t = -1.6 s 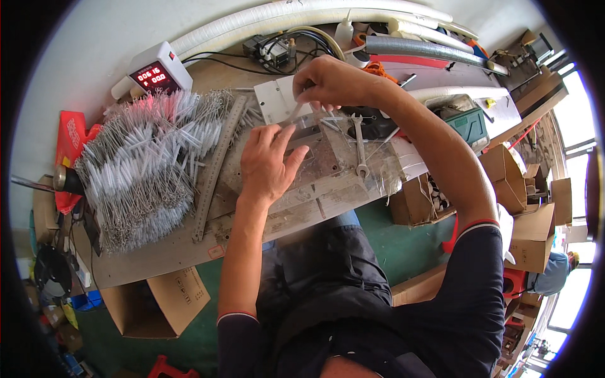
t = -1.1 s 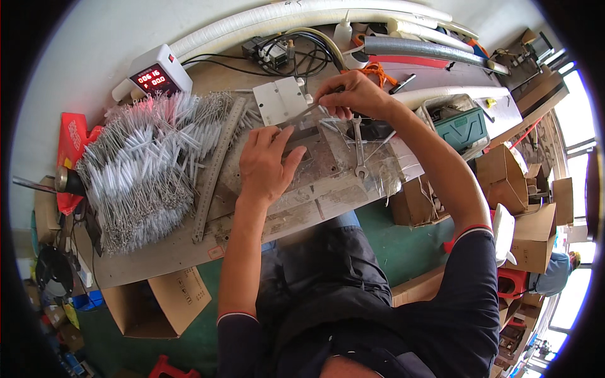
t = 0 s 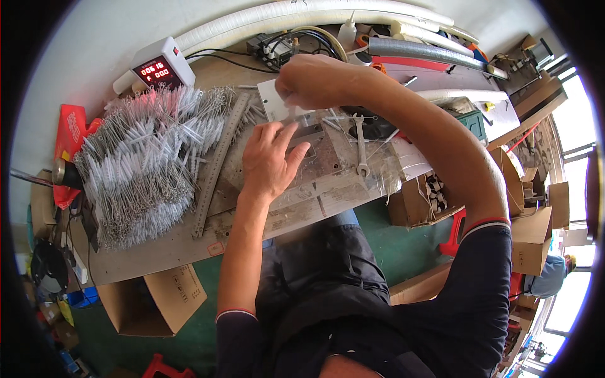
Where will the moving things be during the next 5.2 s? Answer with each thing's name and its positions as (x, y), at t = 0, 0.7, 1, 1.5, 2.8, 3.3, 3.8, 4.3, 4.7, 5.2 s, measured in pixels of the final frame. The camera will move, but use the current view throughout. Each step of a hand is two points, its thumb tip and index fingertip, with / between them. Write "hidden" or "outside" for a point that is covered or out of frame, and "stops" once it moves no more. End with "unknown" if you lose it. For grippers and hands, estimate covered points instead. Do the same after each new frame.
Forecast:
flat metal file: (291, 112) (293, 111) (297, 111) (299, 112) (298, 113) (304, 113) (305, 115) (305, 113) (307, 110) (298, 113)
right hand: (295, 102)/(303, 98) (299, 103)/(298, 98) (307, 99)/(305, 97) (314, 98)/(315, 98) (320, 105)/(323, 101) (316, 109)/(324, 103) (319, 112)/(326, 108) (321, 109)/(328, 106) (324, 106)/(336, 102) (320, 103)/(322, 99)

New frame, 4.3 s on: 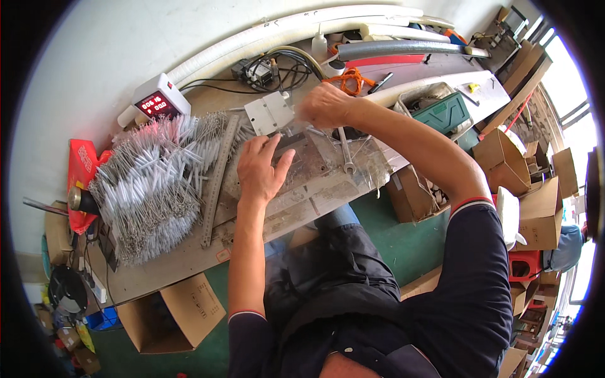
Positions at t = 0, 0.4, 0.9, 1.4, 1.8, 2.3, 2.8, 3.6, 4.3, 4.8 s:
flat metal file: (290, 124) (290, 121) (281, 125) (277, 131) hidden hidden hidden hidden (343, 119) (357, 148)
left hand: (293, 151)/(278, 136) (293, 151)/(279, 137) (293, 151)/(279, 138) (292, 151)/(279, 138) (285, 147)/(275, 141) (292, 151)/(280, 137) (292, 150)/(280, 136) (292, 149)/(282, 136) (272, 145)/(270, 140) (250, 177)/(250, 169)
right hand: (303, 118)/(309, 114) (305, 115)/(315, 110) (299, 112)/(300, 109) (293, 115)/(293, 114) (284, 123)/(284, 122) (283, 118)/(285, 117) (285, 115)/(288, 113) (290, 111)/(292, 108) (354, 131)/(359, 134) (372, 161)/(375, 153)

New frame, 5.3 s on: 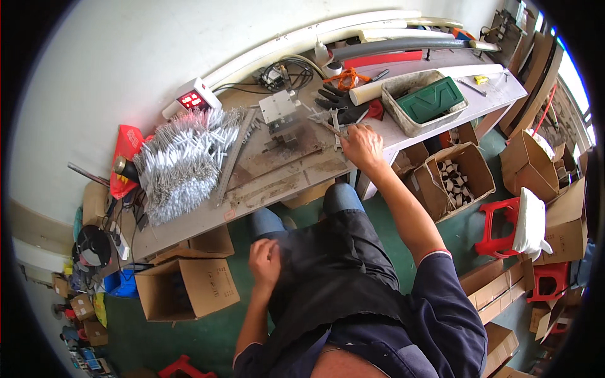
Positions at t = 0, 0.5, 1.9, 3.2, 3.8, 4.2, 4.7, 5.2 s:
flat metal file: (330, 128) (352, 125) (380, 121) hidden hidden hidden hidden hidden
left hand: (275, 245)/(275, 241) (283, 254)/(283, 249) (275, 245)/(274, 240) (266, 307)/(273, 314) (207, 272)/(213, 275) (236, 262)/(240, 266) (323, 180)/(315, 193) (435, 165)/(423, 164)
right hand: (344, 138)/(352, 134) (361, 139)/(368, 140) (363, 139)/(364, 134) (348, 142)/(346, 148) (314, 177)/(324, 177) (343, 183)/(348, 182) (494, 272)/(491, 274) (474, 309)/(469, 310)

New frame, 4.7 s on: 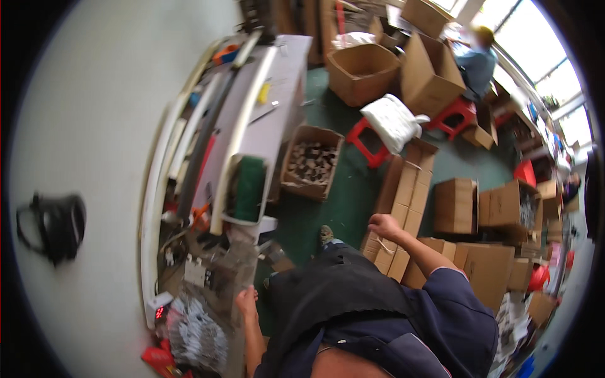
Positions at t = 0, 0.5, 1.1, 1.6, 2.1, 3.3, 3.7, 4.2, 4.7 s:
left hand: (251, 287)/(255, 295) (283, 214)/(278, 220) (310, 152)/(301, 157) (346, 117)/(336, 120) (334, 95)/(332, 98) (296, 67)/(295, 69) (305, 57)/(303, 61) (315, 54)/(313, 60) (312, 32)/(310, 35)
right hand: (371, 229)/(372, 227) (384, 244)/(384, 244) (417, 175)/(415, 177) (427, 143)/(424, 146) (420, 156)/(419, 158) (353, 51)/(354, 54) (335, 32)/(336, 34) (335, 30)/(337, 32) (314, 19)/(314, 22)

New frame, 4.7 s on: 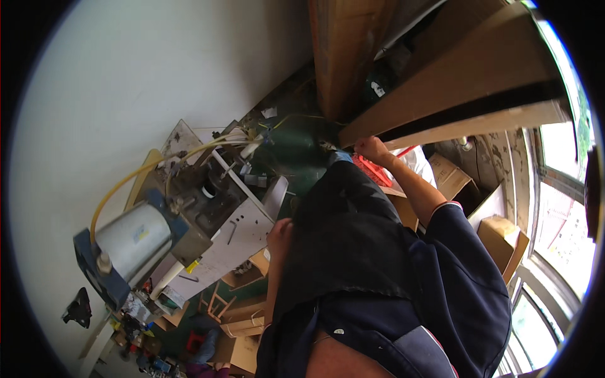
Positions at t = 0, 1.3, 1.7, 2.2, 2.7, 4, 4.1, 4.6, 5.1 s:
yellowish air hose with metal plug: hidden hidden (272, 160) (272, 160) (279, 170) (305, 136) (310, 133) (315, 119) (299, 111)
left hand: (290, 226)/(287, 220) (319, 142)/(318, 140) (300, 165)/(300, 164) (288, 181)/(288, 181) (287, 184)/(287, 182) (303, 144)/(302, 143) (308, 142)/(307, 140) (315, 128)/(315, 123) (300, 121)/(298, 121)
right hand: (358, 148)/(357, 150) (372, 145)/(372, 147) (359, 153)/(358, 155) (323, 147)/(322, 149) (324, 135)/(322, 137) (328, 141)/(327, 143) (323, 138)/(322, 139) (320, 115)/(317, 122) (325, 121)/(324, 124)

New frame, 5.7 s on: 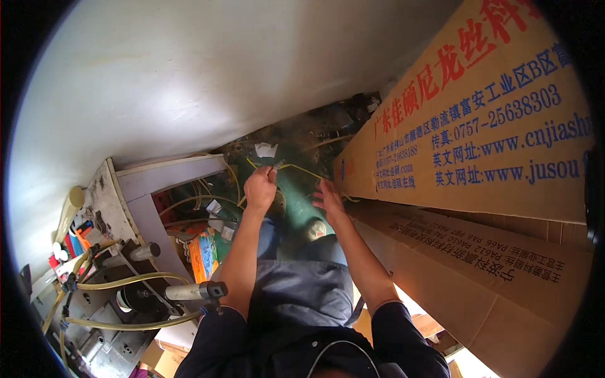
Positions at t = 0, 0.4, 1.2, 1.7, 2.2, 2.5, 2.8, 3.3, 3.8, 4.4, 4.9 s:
yellowish air hose with metal plug: (275, 167) (244, 145) (294, 134) (288, 113) (288, 140) (309, 136) (318, 136) (317, 135) (318, 137) (324, 138) (312, 137)
dark air hose coupler: hidden hidden hidden (320, 138) (303, 136) (326, 135) (331, 136) (324, 137) (325, 138) (337, 139) (321, 139)
left hand: (274, 171)/(271, 170) (245, 146)/(242, 145) (294, 133)/(289, 130) (291, 114)/(288, 110) (311, 140)/(308, 137) (312, 137)/(309, 136) (320, 137)/(317, 135) (313, 140)/(315, 138) (312, 141)/(313, 140) (317, 141)/(314, 138) (317, 140)/(312, 139)
right hand: (321, 180)/(321, 180) (332, 150)/(332, 149) (323, 136)/(321, 138) (333, 132)/(327, 134) (334, 133)/(330, 135) (335, 134)/(331, 138) (338, 134)/(333, 138) (328, 142)/(328, 135) (328, 140)/(327, 135) (339, 133)/(337, 139) (331, 132)/(329, 135)

